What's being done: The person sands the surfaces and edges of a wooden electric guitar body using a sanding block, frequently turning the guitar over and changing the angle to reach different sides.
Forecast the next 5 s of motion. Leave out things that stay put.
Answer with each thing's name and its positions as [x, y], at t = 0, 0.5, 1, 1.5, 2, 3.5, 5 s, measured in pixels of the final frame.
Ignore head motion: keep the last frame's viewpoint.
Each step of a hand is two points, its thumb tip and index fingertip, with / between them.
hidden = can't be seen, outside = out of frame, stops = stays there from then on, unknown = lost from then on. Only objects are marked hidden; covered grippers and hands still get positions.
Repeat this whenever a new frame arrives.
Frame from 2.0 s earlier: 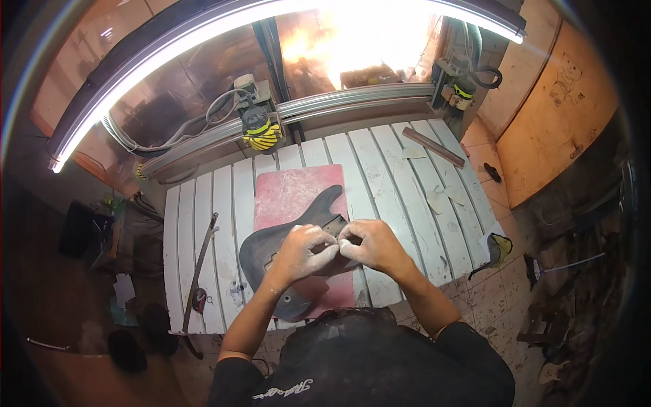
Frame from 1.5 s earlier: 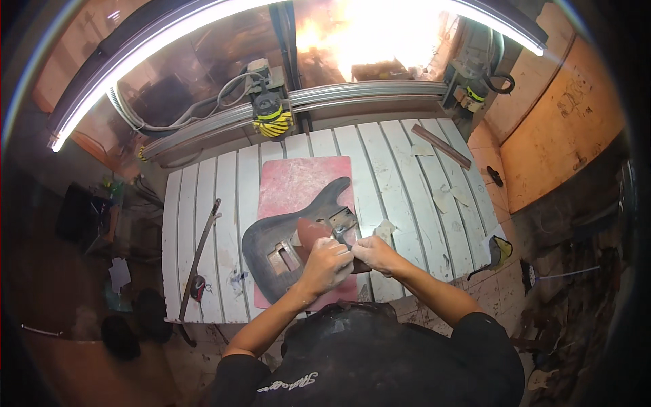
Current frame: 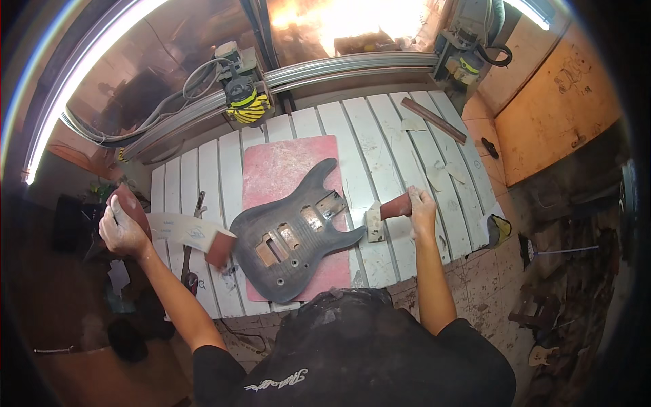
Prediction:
long curled red sandpaper strip: [175, 229] [194, 204] [201, 213] stops
small red sandpaper piece: [396, 207] [341, 237] [305, 236] [323, 233] [324, 233] [331, 243] [370, 223]
white sanding block: [374, 227] [373, 222] [373, 219] [348, 233] [335, 253] [332, 259] [369, 239]
left hand: [116, 194]/[112, 202] [227, 209]/[212, 202] [305, 241]/[308, 239] [315, 236]/[322, 233] [325, 242]/[311, 232] [325, 246]/[320, 234] [248, 222]/[232, 225]
right hand: [411, 187]/[406, 193] [355, 215]/[353, 218] [372, 222]/[384, 210] [345, 233]/[346, 214] [336, 233]/[327, 237] [343, 230]/[324, 230] [370, 220]/[369, 217]

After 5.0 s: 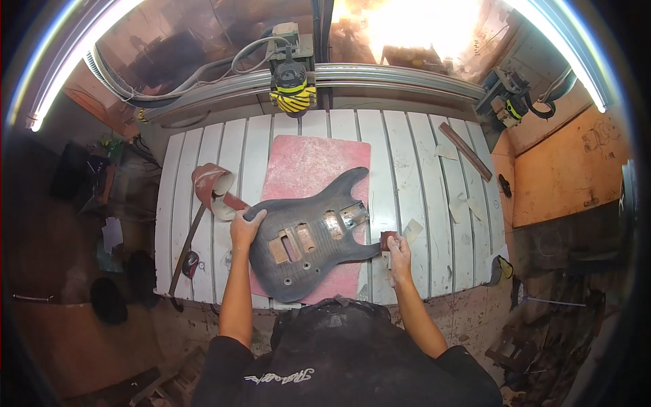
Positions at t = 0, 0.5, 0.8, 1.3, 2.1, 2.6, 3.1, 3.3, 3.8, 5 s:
dark electric guitar body: [303, 238] [306, 240] [303, 244] [309, 235] [326, 237] [326, 235] [328, 235] [325, 236] hidden [326, 235]
small red sandpaper piece: [388, 240] [391, 236] [391, 231] [395, 200] [383, 186] [386, 180] [391, 176] [388, 179] [398, 171] [389, 179]
white sanding block: [388, 258] [390, 253] [389, 249] [396, 221] [390, 180] [395, 175] [398, 172] [395, 175] [405, 168] [398, 174]
left hand: [265, 211]/[246, 210] [264, 216]/[255, 215] [254, 237]/[237, 224] [262, 278]/[231, 268] [289, 285]/[279, 264] stops
right hand: [389, 237]/[387, 234] [400, 233]/[390, 232] [405, 228]/[390, 223] [408, 197]/[395, 193] [381, 197]/[379, 182] [385, 196]/[384, 181] [390, 186]/[390, 174] [387, 189]/[387, 175] [393, 179]/[391, 168] [383, 196]/[382, 182]

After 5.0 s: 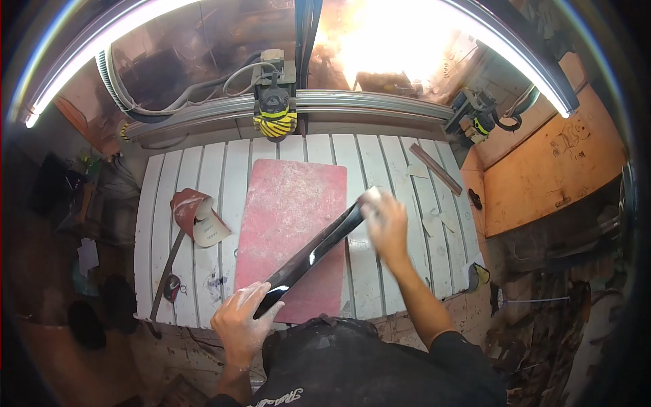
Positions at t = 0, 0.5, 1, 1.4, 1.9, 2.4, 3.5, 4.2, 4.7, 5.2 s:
dark electric guitar body: [309, 254] [312, 254] [312, 254] [306, 250] [267, 248] [271, 262] stops
small red sandpaper piece: [365, 198] [366, 204] [382, 207] [345, 282] [350, 283] stops
white sanding block: [373, 193] [374, 198] [388, 208] [341, 286] stops
left hand: [279, 306]/[266, 286] [277, 305]/[264, 286] [277, 303]/[264, 285] [265, 294]/[241, 283] [211, 239]/[198, 248] [217, 272]/[215, 273] [242, 325]/[235, 328] stops
right hand: [362, 214]/[360, 201] [371, 211]/[371, 199] [378, 214]/[378, 205] [345, 293]/[347, 282] [373, 339]/[377, 339] [379, 339]/[380, 341] [375, 328]/[376, 329] stops

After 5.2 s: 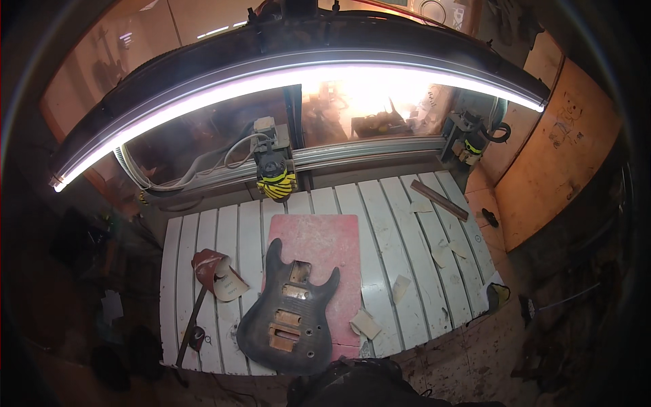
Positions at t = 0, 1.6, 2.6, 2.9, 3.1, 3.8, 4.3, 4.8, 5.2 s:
dark electric guitar body: [289, 311] [289, 311] [288, 309] [290, 308] [287, 309] [315, 302] [324, 298] [326, 296] [327, 294]
small red sandpaper piece: [366, 324] [366, 324] [360, 318] [363, 307] [359, 288] [341, 260] [358, 241] [342, 275] [354, 263]
white sanding block: [357, 328] [357, 328] [356, 324] [370, 313] [365, 304] [345, 254] [365, 235] [349, 269] [360, 258]
left hand: [271, 372]/[265, 373] [294, 385]/[290, 383] [241, 343]/[237, 347] [248, 329]/[243, 333] [245, 328]/[238, 328] [290, 340]/[266, 328] [302, 344]/[290, 323] stops
right hand: [398, 368]/[399, 366] [393, 376]/[396, 376] [350, 335]/[361, 315] [360, 317]/[365, 304] [367, 287]/[359, 281] [345, 272]/[337, 259] [359, 259]/[352, 247] [356, 273]/[349, 261] [364, 271]/[358, 258]

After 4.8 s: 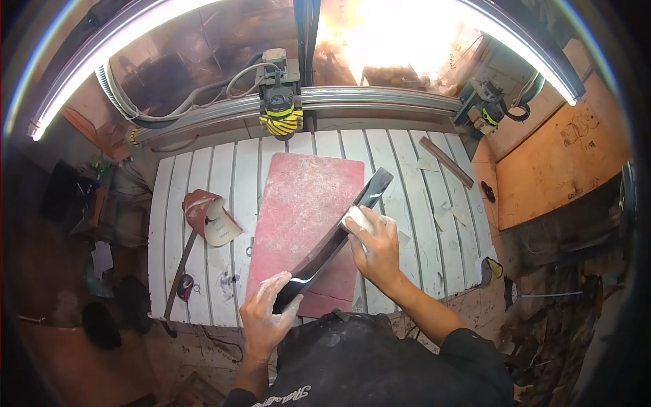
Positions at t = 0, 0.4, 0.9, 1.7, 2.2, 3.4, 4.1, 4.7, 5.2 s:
small red sandpaper piece: [347, 224] [360, 213] [374, 200] [356, 209] [387, 172] [359, 203] [359, 207] [323, 278] [304, 281]
white sanding block: [355, 218] [368, 208] [382, 195] [364, 204] [394, 171] [369, 197] [369, 201] [312, 268] [292, 274]
right hand: [361, 223]/[355, 210] [370, 222]/[364, 207] [378, 215]/[374, 199] [373, 214]/[370, 201] [389, 189]/[387, 175] [380, 202]/[376, 191] [376, 208]/[371, 196] [341, 271]/[321, 259] [328, 289]/[308, 268]

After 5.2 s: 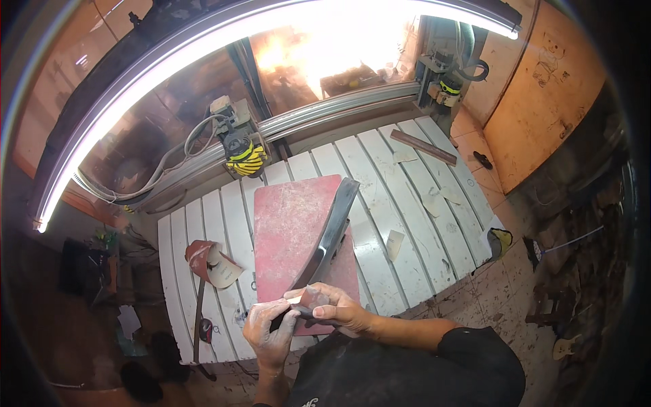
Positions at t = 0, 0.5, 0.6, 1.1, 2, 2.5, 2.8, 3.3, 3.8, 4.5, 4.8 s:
small red sandpaper piece: [308, 302] [304, 301] [302, 301] [301, 296] [354, 192] [341, 210] [343, 207] [342, 223] [350, 204] [353, 190] [355, 181]
white sanding block: [295, 298] [287, 300] [286, 299] [288, 297] [361, 185] [347, 202] [349, 199] [347, 216] [356, 197] [359, 185] [361, 175]
left hand: [296, 311]/[286, 304] [288, 314]/[278, 308] [287, 315]/[277, 308] [297, 318]/[279, 310] [307, 313]/[289, 299] [306, 312]/[290, 303] [307, 312]/[295, 303] [309, 315]/[300, 307] stops
right hand: [312, 307]/[295, 292] [309, 306]/[291, 293] [308, 308]/[288, 295] [305, 301]/[288, 290] [353, 211]/[351, 195] [351, 216]/[344, 204] [347, 225]/[339, 212] [349, 230]/[342, 220] [353, 220]/[346, 211] [359, 198]/[358, 188] [354, 194]/[351, 184]

